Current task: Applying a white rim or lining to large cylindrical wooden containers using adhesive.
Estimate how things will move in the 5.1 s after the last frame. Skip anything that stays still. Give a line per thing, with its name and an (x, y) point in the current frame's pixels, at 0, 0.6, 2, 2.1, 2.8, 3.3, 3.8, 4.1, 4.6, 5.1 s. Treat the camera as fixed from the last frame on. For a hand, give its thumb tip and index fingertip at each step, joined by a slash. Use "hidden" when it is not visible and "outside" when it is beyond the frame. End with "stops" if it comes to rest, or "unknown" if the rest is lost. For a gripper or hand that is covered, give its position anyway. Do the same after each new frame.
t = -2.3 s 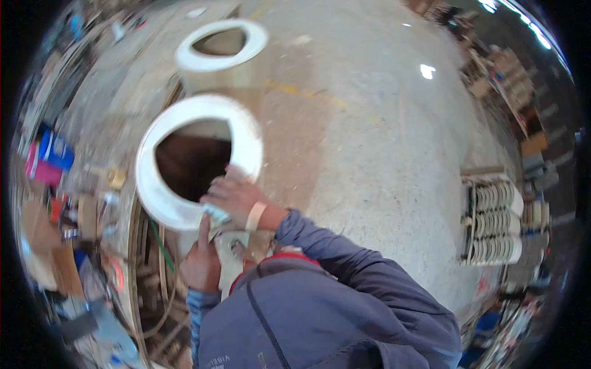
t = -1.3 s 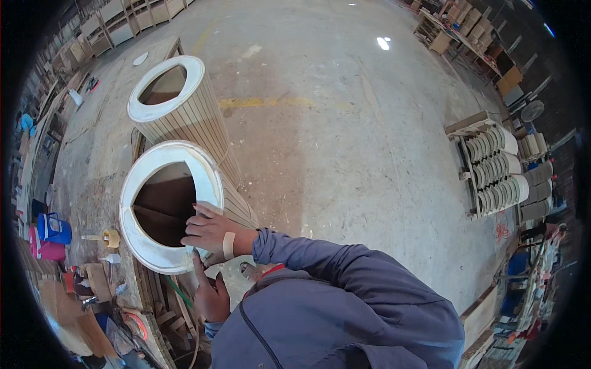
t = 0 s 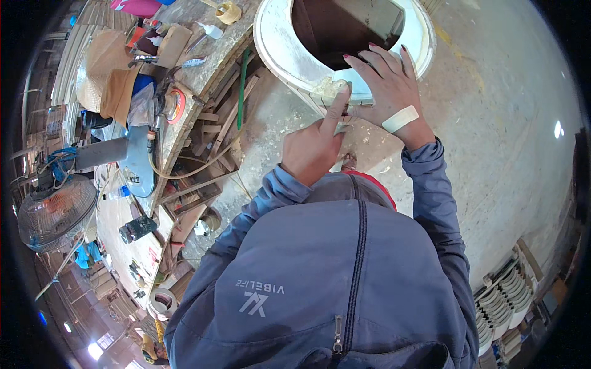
left hand: (339, 136)/(341, 86) (329, 127)/(337, 80) (287, 135)/(270, 97) (287, 135)/(270, 98) (322, 127)/(312, 79) (326, 124)/(324, 80) (335, 128)/(327, 80) (324, 124)/(323, 75) (329, 125)/(320, 75) (324, 122)/(325, 77)
right hand: (352, 105)/(351, 57) (353, 106)/(351, 57) (322, 108)/(295, 69) (326, 113)/(298, 75) (351, 114)/(336, 60) (348, 106)/(333, 59) (349, 104)/(333, 55) stops

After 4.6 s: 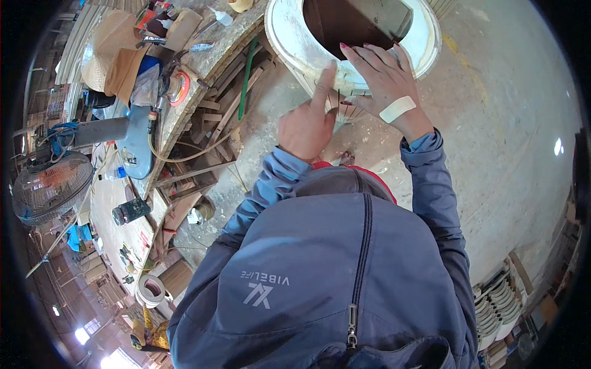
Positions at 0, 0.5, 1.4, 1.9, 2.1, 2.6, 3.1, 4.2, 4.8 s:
left hand: (332, 115)/(327, 65) (327, 112)/(331, 67) (296, 110)/(279, 71) (307, 109)/(292, 64) (325, 116)/(313, 67) (346, 126)/(345, 76) (353, 126)/(351, 74) (297, 129)/(285, 95) (291, 91)/(294, 48)
right hand: (355, 95)/(344, 46) (352, 96)/(345, 48) (326, 99)/(306, 55) (351, 106)/(332, 63) (372, 108)/(373, 58) (380, 108)/(393, 60) (406, 114)/(432, 78) (351, 103)/(330, 57) (355, 101)/(335, 50)

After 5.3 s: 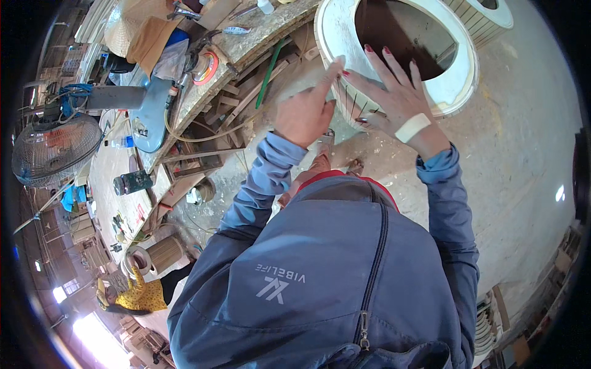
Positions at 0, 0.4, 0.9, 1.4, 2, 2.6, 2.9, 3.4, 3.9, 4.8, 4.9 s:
small white glue bottle with nozzle: (265, 6) (265, 6) (265, 6) (265, 6) (265, 6) (265, 6) (265, 6) (265, 6) (277, 5) (322, 86) (326, 87)
left hand: (329, 104)/(335, 60) (359, 124)/(364, 75) (360, 131)/(365, 80) (376, 138)/(390, 91) (322, 127)/(309, 84) (287, 99)/(271, 58) (281, 98)/(278, 96) (270, 70)/(266, 70) (289, 10)/(271, 6) (328, 91)/(321, 77) (329, 86)/(323, 77)
right hand: (368, 116)/(350, 71) (400, 119)/(394, 68) (404, 120)/(403, 69) (430, 135)/(456, 94) (363, 112)/(352, 67) (333, 100)/(323, 76) (337, 141)/(338, 132) (365, 102)/(379, 52) (368, 115)/(390, 64) (424, 76)/(429, 61) (422, 73)/(427, 62)

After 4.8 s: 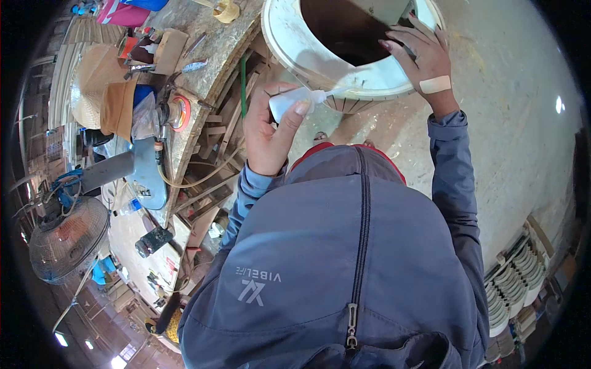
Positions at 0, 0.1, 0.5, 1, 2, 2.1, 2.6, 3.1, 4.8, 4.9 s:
small white glue bottle with nozzle: (294, 102) (298, 102) (299, 89) (272, 95) (253, 101) (253, 102) (249, 104) (246, 107) (302, 92) (303, 92)
left hand: (303, 101)/(290, 89) (301, 97)/(292, 89) (286, 77)/(287, 79) (246, 84)/(265, 83) (233, 91)/(252, 90) (234, 91)/(252, 90) (229, 96)/(251, 91) (227, 97)/(248, 91) (313, 83)/(300, 81) (315, 84)/(300, 82)
right hand: (392, 46)/(392, 29) (390, 43)/(390, 30) (382, 47)/(387, 30) (372, 105)/(351, 79) (373, 121)/(352, 81) (370, 122)/(350, 82) (373, 122)/(357, 80) (365, 121)/(344, 80) (374, 47)/(379, 39) (374, 47)/(379, 39)

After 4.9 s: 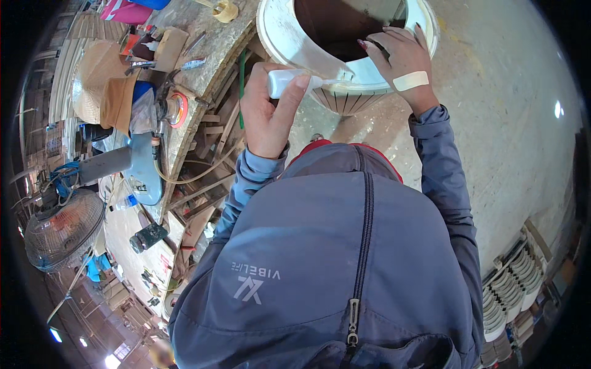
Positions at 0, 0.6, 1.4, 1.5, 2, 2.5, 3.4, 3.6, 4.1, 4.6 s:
small white glue bottle with nozzle: (289, 83) (289, 82) (291, 82) (290, 83) (278, 89) (287, 88) (293, 73) (294, 72) (296, 83) (296, 87)
left hand: (303, 77)/(290, 76) (305, 76)/(290, 74) (309, 77)/(292, 75) (307, 77)/(290, 75) (295, 82)/(279, 80) (304, 83)/(286, 78) (309, 68)/(290, 68) (311, 68)/(293, 66) (312, 79)/(296, 75) (310, 83)/(297, 80)

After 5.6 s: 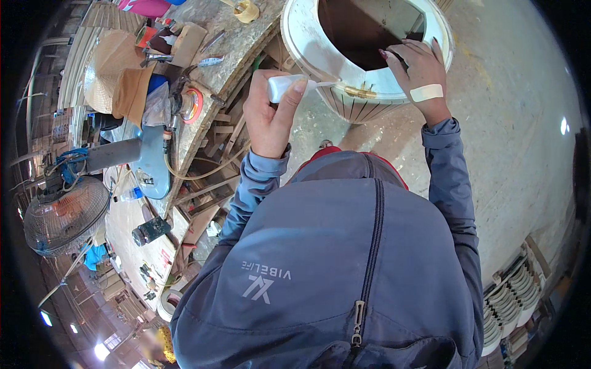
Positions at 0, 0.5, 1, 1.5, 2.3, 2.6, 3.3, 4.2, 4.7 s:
small white glue bottle with nozzle: (286, 89) (286, 90) (286, 92) (278, 90) (272, 87) stops
left hand: (301, 82)/(288, 83) (302, 84)/(287, 84) (300, 87)/(286, 86) (291, 84)/(278, 85) (284, 80)/(272, 82) (278, 78)/(267, 80) (280, 77)/(270, 80) stops

